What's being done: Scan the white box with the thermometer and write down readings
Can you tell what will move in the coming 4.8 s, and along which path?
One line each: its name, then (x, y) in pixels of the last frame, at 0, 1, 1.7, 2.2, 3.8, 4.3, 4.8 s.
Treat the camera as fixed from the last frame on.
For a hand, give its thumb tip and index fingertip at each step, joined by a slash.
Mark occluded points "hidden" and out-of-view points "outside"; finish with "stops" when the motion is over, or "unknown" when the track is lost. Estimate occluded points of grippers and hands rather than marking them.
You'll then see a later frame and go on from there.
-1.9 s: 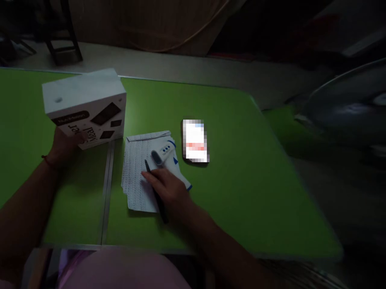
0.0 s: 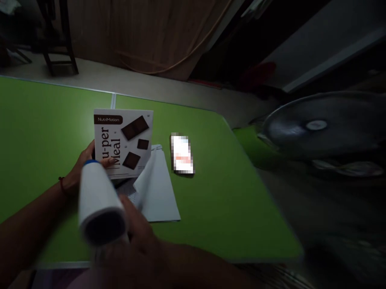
white Super Meal box: (122, 144) (127, 142) (130, 141) (132, 141) (108, 128) (101, 126) (100, 125)
white and blue infrared thermometer: (104, 213) (146, 182) (150, 179) (150, 181) (150, 202) (156, 205) (156, 205)
right hand: (112, 223)/(108, 205) (144, 183)/(136, 192) (144, 188)/(145, 195) (142, 189)/(143, 195) (150, 213)/(151, 197) (204, 155)/(197, 143) (197, 150)/(187, 141)

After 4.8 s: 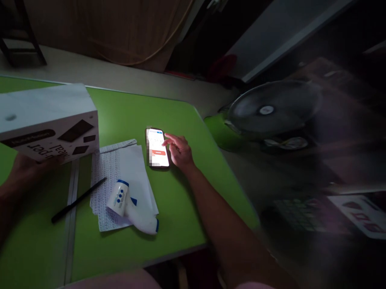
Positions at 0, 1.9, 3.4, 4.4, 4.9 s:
white Super Meal box: (53, 130) (61, 132) stops
black pen: (79, 200) (79, 200) (93, 198) (154, 217) (154, 214)
left hand: (65, 158)/(59, 145) (43, 182)/(32, 174) (89, 207)/(85, 209) outside/(135, 224) (134, 284)/(134, 226)
right hand: (171, 144)/(162, 136) (169, 199)/(160, 195) (123, 208)/(116, 203) (132, 202)/(130, 199) (128, 201)/(127, 206)

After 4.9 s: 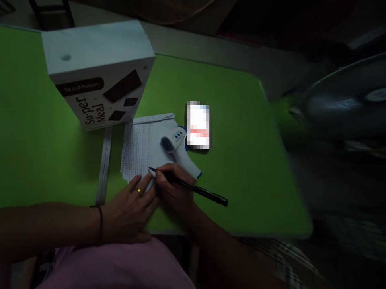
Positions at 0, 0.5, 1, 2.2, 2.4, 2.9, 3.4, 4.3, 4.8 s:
white Super Meal box: (103, 83) (103, 83) (103, 83) (103, 83) (103, 83) (103, 83) (103, 83) (123, 111) (130, 119)
black pen: (188, 186) (186, 188) (188, 186) (190, 186) (193, 186) (193, 186) (194, 188) (165, 189) (161, 194)
right hand: (157, 171)/(156, 176) (156, 173)/(155, 178) (158, 172)/(157, 177) (160, 172)/(159, 178) (162, 171)/(161, 176) (162, 171)/(161, 176) (164, 171)/(162, 176) (154, 183)/(152, 167) (157, 183)/(157, 166)

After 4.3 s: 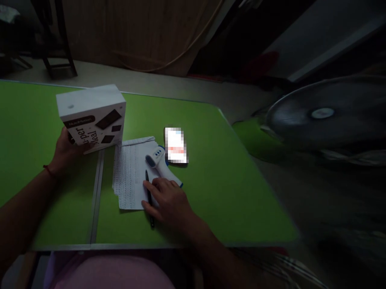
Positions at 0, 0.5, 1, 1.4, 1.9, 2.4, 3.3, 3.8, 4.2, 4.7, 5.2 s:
white Super Meal box: (115, 137) (121, 143) (129, 151) (130, 151) (130, 151) (129, 151) (130, 151) (129, 151) (123, 146) (93, 122) (95, 119)
white and blue infrared thermometer: (162, 165) (162, 165) (163, 162) (184, 160) (148, 151) (147, 151) (145, 154) (173, 161) (166, 167) (162, 167) (162, 169)
black pen: (150, 198) (144, 200) (144, 200) (144, 200) (144, 200) (144, 200) (144, 200) (144, 200) (144, 200) (144, 200) (153, 187)
right hand: (145, 198)/(143, 183) (148, 197)/(147, 182) (159, 172)/(165, 166) (174, 166)/(176, 166) (146, 154)/(141, 159) (145, 152)/(140, 159) (141, 157)/(138, 160) (177, 161)/(159, 159) (160, 167)/(163, 167) (158, 174)/(159, 168) (158, 186)/(147, 175)

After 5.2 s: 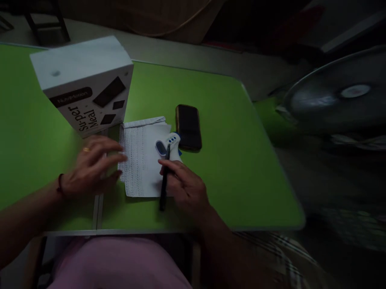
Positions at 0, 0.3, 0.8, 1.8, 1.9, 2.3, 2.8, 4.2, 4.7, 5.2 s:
black pen: (165, 178) (186, 191) (184, 189) (182, 189) (181, 189) (181, 190) (183, 189) (185, 192) (161, 189) (148, 193)
left hand: (121, 167)/(123, 159) (134, 212)/(141, 192) (133, 214)/(141, 191) stops
right hand: (167, 174)/(154, 162) (163, 178)/(156, 171) (154, 176)/(155, 179) (153, 176)/(153, 180) (153, 175)/(153, 179) (152, 176)/(154, 181) (154, 176)/(155, 179) (156, 175)/(157, 180) (160, 174)/(148, 168) (168, 160)/(174, 150)

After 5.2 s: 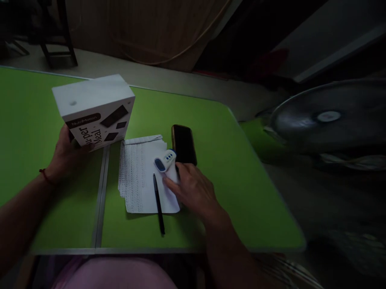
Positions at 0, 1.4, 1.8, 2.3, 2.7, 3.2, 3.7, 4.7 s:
white Super Meal box: hidden (135, 148) (134, 149) (134, 149) (134, 148) (103, 119) (98, 114) (98, 114)
white and blue infrared thermometer: (169, 168) (159, 157) (160, 158) (160, 159) (176, 175) (175, 170) (173, 170) (175, 175)
black pen: (159, 204) (159, 204) (159, 204) (159, 204) (159, 204) (159, 204) (159, 204) (186, 208)
right hand: (167, 176)/(173, 167) (154, 162)/(146, 169) (156, 162)/(146, 165) (154, 162)/(146, 174) (168, 186)/(158, 176) (168, 177)/(177, 171) (162, 185)/(165, 182) (160, 193)/(153, 191)

